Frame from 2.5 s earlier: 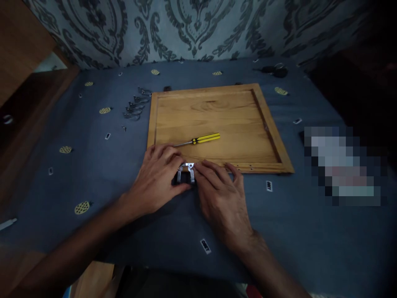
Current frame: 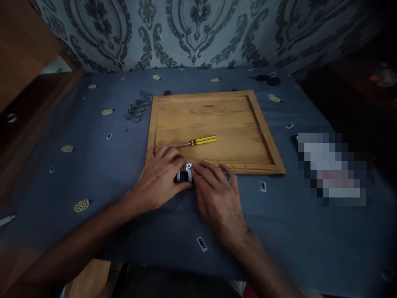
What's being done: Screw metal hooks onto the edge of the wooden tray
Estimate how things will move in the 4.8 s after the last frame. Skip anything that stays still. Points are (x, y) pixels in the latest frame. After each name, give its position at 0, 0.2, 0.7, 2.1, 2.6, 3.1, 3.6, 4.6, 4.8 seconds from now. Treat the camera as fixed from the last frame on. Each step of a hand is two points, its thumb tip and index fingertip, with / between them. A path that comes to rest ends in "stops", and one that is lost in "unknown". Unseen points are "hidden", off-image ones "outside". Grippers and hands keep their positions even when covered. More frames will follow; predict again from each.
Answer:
left hand: (190, 181)/(187, 168) (190, 184)/(186, 166) (190, 184)/(185, 168) (193, 182)/(191, 164) stops
right hand: (197, 180)/(185, 170) (198, 181)/(186, 170) (198, 180)/(185, 171) (228, 177)/(217, 164) (228, 178)/(216, 165) (227, 177)/(215, 166) (225, 178)/(211, 166) stops

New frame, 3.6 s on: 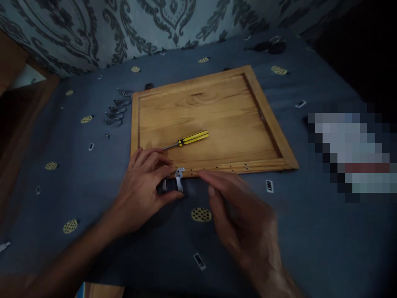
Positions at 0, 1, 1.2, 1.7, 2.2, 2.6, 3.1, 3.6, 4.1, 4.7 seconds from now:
small screw: hidden hidden hidden hidden hidden hidden hidden hidden (184, 175) (177, 171)
left hand: (185, 192)/(180, 171) (186, 191)/(180, 172) (185, 192)/(179, 172) (181, 193)/(174, 175) (181, 194)/(176, 168) (180, 196)/(175, 164) (181, 198)/(175, 167) (181, 195)/(173, 176) stops
right hand: (213, 188)/(195, 176) (213, 191)/(197, 178) (213, 188)/(196, 177) (201, 181)/(188, 172) (115, 145)/(113, 143) (101, 141)/(102, 131) (85, 132)/(90, 123) (142, 149)/(162, 149) (173, 176)/(186, 169) (175, 173)/(176, 173)

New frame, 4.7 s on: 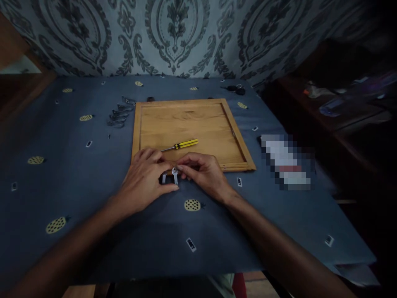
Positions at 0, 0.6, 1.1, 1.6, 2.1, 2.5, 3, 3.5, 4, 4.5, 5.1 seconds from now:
yellow and black screwdriver: (179, 146) (179, 146) (179, 146) (179, 146) (179, 146) (179, 146) (179, 146) (179, 146) (179, 146) (179, 145) (215, 137)
right hand: (176, 167)/(176, 168) (177, 166)/(169, 162) (179, 171)/(169, 158) (179, 171)/(170, 168) (177, 170)/(171, 171) (175, 169)/(173, 170) (175, 169)/(171, 170) (176, 169)/(169, 169) (192, 154)/(187, 153) (189, 147)/(181, 142) (230, 111)/(226, 124)

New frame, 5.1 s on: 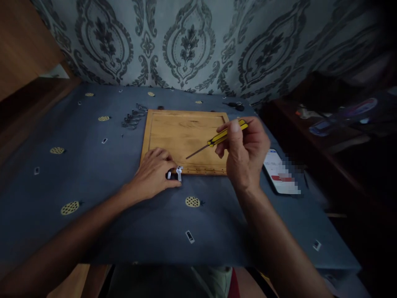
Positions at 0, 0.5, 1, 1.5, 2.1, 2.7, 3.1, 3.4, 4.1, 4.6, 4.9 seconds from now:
yellow and black screwdriver: (217, 139) (203, 148) (199, 149) (192, 149) (188, 150) (190, 152) (209, 139) (211, 144) (202, 150) (198, 152) (194, 152)
right hand: (230, 120)/(227, 130) (211, 132)/(209, 139) (204, 135)/(205, 141) (193, 145)/(192, 141) (188, 150)/(186, 142) (186, 152)/(190, 145) (213, 131)/(222, 135) (220, 132)/(224, 137) (205, 140)/(212, 144) (197, 146)/(203, 142) (190, 151)/(191, 148)

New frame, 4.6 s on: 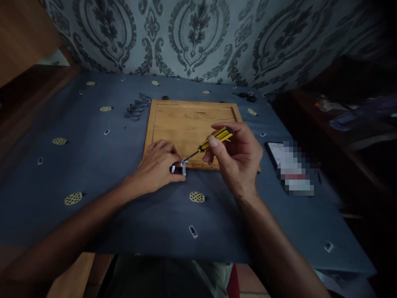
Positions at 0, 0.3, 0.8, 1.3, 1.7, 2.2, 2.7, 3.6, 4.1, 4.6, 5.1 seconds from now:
yellow and black screwdriver: (207, 145) (202, 144) (197, 146) (189, 141) (186, 139) (184, 139) (185, 140) (201, 133) stops
small screw: (125, 127) (125, 127) (125, 127) (125, 127) (125, 127) (125, 127) (125, 127) (125, 127) (125, 127) (140, 135) (161, 145)
right hand: (206, 138)/(212, 134) (198, 143)/(199, 140) (194, 147)/(195, 136) (177, 144)/(193, 138) (175, 140)/(187, 135) (173, 139)/(180, 132) (171, 141)/(192, 134) (213, 135)/(217, 137) (130, 128)/(127, 130) (124, 136)/(123, 129) (150, 130)/(157, 129)

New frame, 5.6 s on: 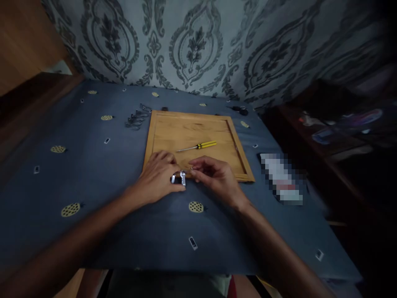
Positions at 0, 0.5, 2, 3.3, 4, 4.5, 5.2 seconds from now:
right hand: (188, 172)/(191, 168) (186, 175)/(187, 176) (187, 175)/(186, 177) (190, 175)/(181, 174) (189, 173)/(182, 171) (190, 174)/(185, 176) (188, 175)/(187, 178)

